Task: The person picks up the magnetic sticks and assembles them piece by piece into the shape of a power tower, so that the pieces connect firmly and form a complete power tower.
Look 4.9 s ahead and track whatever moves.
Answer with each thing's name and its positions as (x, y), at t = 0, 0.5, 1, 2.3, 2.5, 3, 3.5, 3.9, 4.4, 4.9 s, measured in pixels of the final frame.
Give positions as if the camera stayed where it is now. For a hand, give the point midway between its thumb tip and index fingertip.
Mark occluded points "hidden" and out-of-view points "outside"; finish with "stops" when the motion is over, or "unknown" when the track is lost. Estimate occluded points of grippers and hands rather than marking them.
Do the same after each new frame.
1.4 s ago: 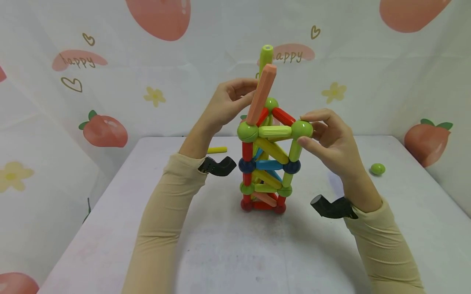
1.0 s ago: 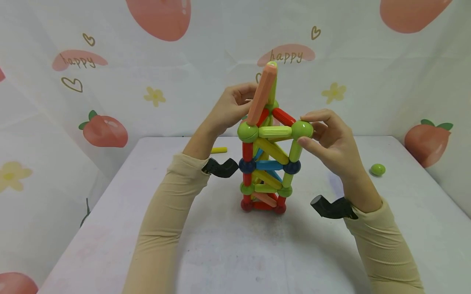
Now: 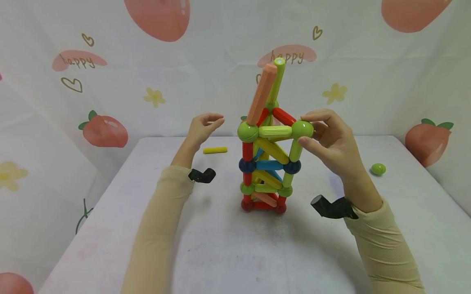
yellow magnetic stick: (215, 150) (215, 150) (215, 151) (259, 75) (283, 84) (291, 92) (298, 97) (294, 95) stops
left hand: (221, 119) (205, 148) (203, 150) (229, 57) (257, 64) (285, 68) (294, 71) (287, 70) (257, 88) (248, 127)
right hand: (299, 129) (299, 129) (300, 129) (298, 136) (298, 136) (298, 137) (298, 137) (299, 122) (299, 119) (305, 117)

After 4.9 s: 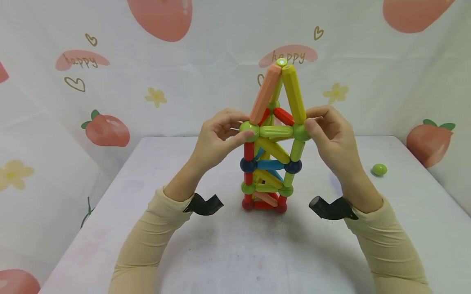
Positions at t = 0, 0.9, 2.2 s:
green magnetic ball: (379, 170) (379, 170) (330, 79)

